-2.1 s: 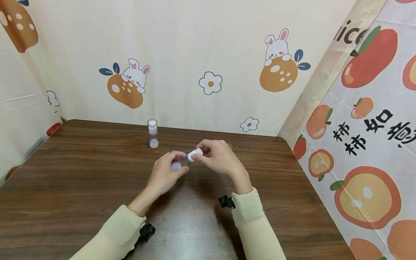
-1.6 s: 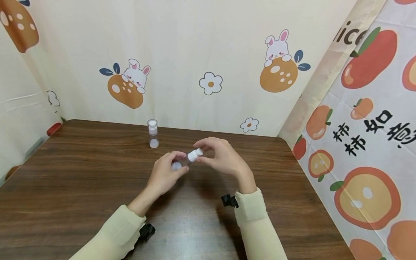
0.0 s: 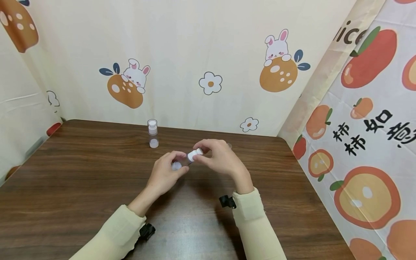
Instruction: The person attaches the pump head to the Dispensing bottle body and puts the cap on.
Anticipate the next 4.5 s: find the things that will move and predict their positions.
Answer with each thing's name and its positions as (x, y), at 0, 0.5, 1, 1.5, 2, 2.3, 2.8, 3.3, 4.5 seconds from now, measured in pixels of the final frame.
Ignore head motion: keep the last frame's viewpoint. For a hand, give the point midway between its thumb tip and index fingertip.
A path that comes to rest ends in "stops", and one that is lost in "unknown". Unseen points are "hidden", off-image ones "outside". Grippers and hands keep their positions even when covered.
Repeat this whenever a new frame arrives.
right hand: (193, 156) (193, 157) (193, 158) (193, 157) (192, 157) (194, 157) (215, 142) (225, 139) (224, 149)

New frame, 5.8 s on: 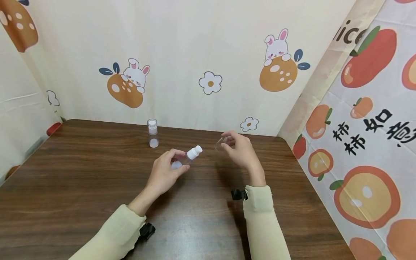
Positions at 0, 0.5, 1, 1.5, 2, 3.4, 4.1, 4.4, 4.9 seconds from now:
clear dispensing bottle body: (182, 161) (182, 160) (181, 161) (181, 160) (181, 160) (181, 161) (181, 160) (182, 161) (184, 147)
white pump head: (194, 152) (194, 152) (194, 152) (194, 152) (194, 152) (193, 153) (194, 154) (195, 153) (192, 137)
transparent cap: (222, 143) (213, 141) (204, 143) (201, 146) (197, 149) (194, 152) (195, 154) (195, 153) (193, 136)
left hand: (186, 162) (185, 161) (186, 161) (186, 161) (186, 161) (186, 161) (186, 161) (187, 162) (188, 148)
right hand: (222, 141) (215, 138) (206, 141) (202, 144) (198, 148) (196, 153) (196, 153) (196, 151) (218, 140)

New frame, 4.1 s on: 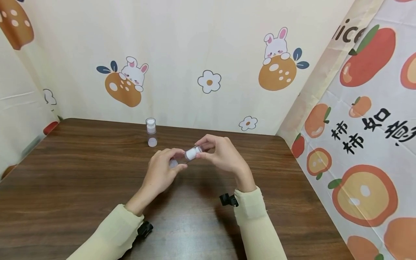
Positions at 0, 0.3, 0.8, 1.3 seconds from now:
clear dispensing bottle body: (179, 160) (181, 160) (182, 147) (189, 141)
white pump head: (192, 153) (193, 152) (191, 136) (193, 128)
transparent cap: (194, 153) (194, 152) (192, 136) (193, 127)
left hand: (185, 161) (186, 161) (187, 147) (190, 137)
right hand: (195, 153) (195, 150) (217, 140) (224, 143)

